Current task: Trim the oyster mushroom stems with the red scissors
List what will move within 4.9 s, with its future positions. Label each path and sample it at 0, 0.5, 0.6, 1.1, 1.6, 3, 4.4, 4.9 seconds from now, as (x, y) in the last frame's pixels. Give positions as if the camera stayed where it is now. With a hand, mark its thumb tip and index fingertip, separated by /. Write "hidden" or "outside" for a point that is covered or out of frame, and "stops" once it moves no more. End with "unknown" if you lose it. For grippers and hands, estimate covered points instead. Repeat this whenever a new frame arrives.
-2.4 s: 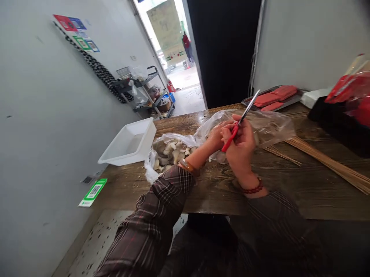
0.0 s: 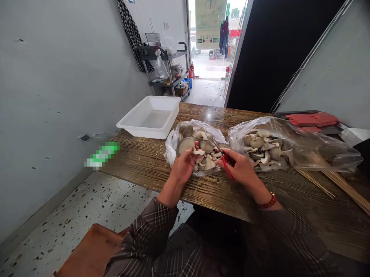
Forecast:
red-handled scissors: (224, 158) (232, 167) (229, 184) (223, 187) (221, 186) (221, 176) (250, 182) (256, 184)
large grey oyster mushroom: (187, 146) (188, 149) (188, 149) (194, 170) (196, 171) (209, 173) (219, 173) (241, 177)
left hand: (194, 147)/(195, 145) (197, 151)/(193, 150) (196, 151)/(193, 150) (205, 175)/(201, 169) (208, 175)/(204, 171) (211, 183)/(208, 165) unknown
right hand: (217, 161)/(217, 151) (222, 169)/(221, 160) (219, 182)/(219, 170) (212, 190)/(211, 178) (210, 188)/(208, 181) (215, 183)/(218, 167) (235, 180)/(239, 173) (246, 187)/(253, 168)

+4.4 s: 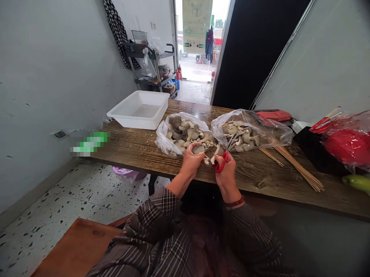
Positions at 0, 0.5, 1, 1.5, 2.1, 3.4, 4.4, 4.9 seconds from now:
red-handled scissors: (225, 155) (229, 157) (257, 159) (253, 161) (250, 161) (251, 161) (249, 163) (225, 165)
large grey oyster mushroom: (202, 151) (219, 152) hidden hidden hidden hidden hidden hidden
right hand: (214, 154)/(217, 151) (222, 158)/(228, 146) (248, 157)/(251, 152) (244, 160)/(248, 155) (240, 161)/(246, 155) (241, 161)/(245, 155) (240, 162)/(244, 156) (218, 166)/(219, 158)

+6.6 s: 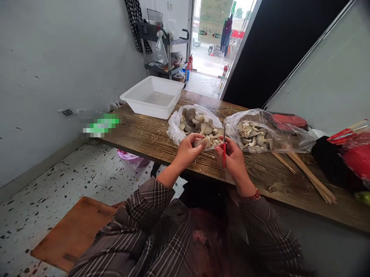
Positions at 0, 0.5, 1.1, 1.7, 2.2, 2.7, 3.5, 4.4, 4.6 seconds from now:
red-handled scissors: (224, 147) (216, 145) (237, 146) (265, 156) (265, 159) (262, 160) hidden (218, 146) (226, 148)
small oyster mushroom: (202, 142) (206, 149) (207, 146) (242, 141) hidden hidden hidden hidden hidden
grey oyster mushroom with white stem: hidden hidden hidden hidden hidden hidden (210, 146) (207, 142) (199, 150)
left hand: (206, 145)/(204, 140) (207, 152)/(211, 142) (209, 147)/(211, 141) (243, 144)/(241, 143) (236, 123)/(235, 121) (208, 147)/(210, 147) (209, 138)/(207, 134) (209, 146)/(210, 139) (197, 137)/(207, 140)
right hand: (214, 147)/(218, 138) (211, 150)/(214, 138) (226, 147)/(230, 139) (257, 154)/(260, 151) (257, 157)/(259, 153) (255, 158)/(258, 154) unknown

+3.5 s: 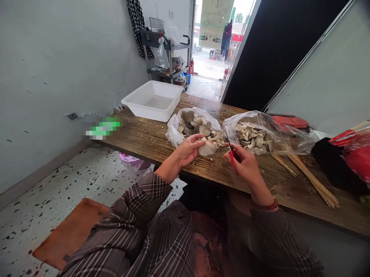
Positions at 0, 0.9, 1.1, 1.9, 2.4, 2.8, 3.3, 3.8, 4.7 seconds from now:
red-handled scissors: hidden (214, 149) (223, 151) (211, 160) (215, 154) (213, 150) (213, 150) (213, 153) (225, 155)
grey oyster mushroom with white stem: (207, 148) (204, 145) (196, 152) (197, 154) (196, 153) (199, 150) (203, 155) (205, 156) (215, 161)
left hand: (205, 140)/(204, 137) (205, 148)/(207, 142) (193, 140)/(203, 143) (204, 148)/(203, 151) (200, 149)/(198, 145) (207, 151)/(206, 147) (206, 157)/(208, 155) (208, 160)/(209, 158) (216, 160)/(217, 161)

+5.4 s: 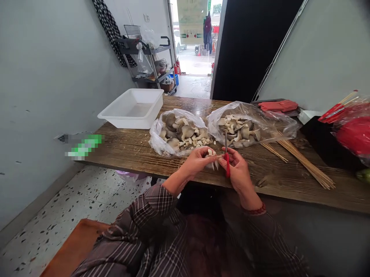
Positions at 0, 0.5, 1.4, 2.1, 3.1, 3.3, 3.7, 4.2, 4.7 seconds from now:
red-handled scissors: (227, 155) (242, 155) (239, 157) (203, 164) (203, 152) (198, 151) (203, 153) (203, 154) (209, 155)
round-capped oyster mushroom: hidden hidden (186, 132) (173, 143) (178, 149) (182, 151) (192, 153) (194, 154) (200, 154)
left hand: (222, 158)/(215, 158) (223, 119)/(219, 113) (184, 137)/(182, 139) (186, 146)/(181, 144) (187, 155)/(187, 153) (192, 161)/(190, 153) (194, 166)/(193, 158) (194, 159)/(191, 162) (200, 163)/(200, 162)
right hand: (218, 159)/(223, 150) (234, 155)/(237, 150) (230, 158)/(235, 153) (197, 168)/(199, 158) (192, 154)/(196, 147) (188, 155)/(194, 144) (195, 157)/(200, 145) (198, 159)/(200, 146) (202, 161)/(206, 148)

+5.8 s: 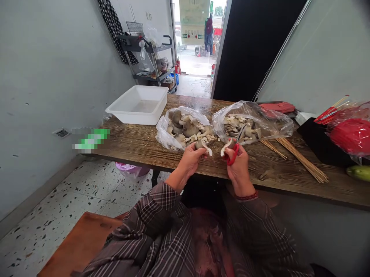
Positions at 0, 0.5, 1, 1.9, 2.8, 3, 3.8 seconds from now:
red-handled scissors: (236, 148) (230, 152) (253, 157) (250, 158) stops
round-capped oyster mushroom: (203, 146) (217, 147) (241, 110) hidden hidden hidden hidden
left hand: (208, 150)/(206, 148) (226, 153)/(220, 149) (243, 117)/(243, 111) (225, 136)/(225, 138) (235, 124)/(232, 129) (233, 126)/(231, 130) (225, 122)/(226, 124)
right hand: (225, 147)/(229, 141) (222, 152)/(223, 142) (247, 155)/(248, 149) (245, 157)/(246, 150) stops

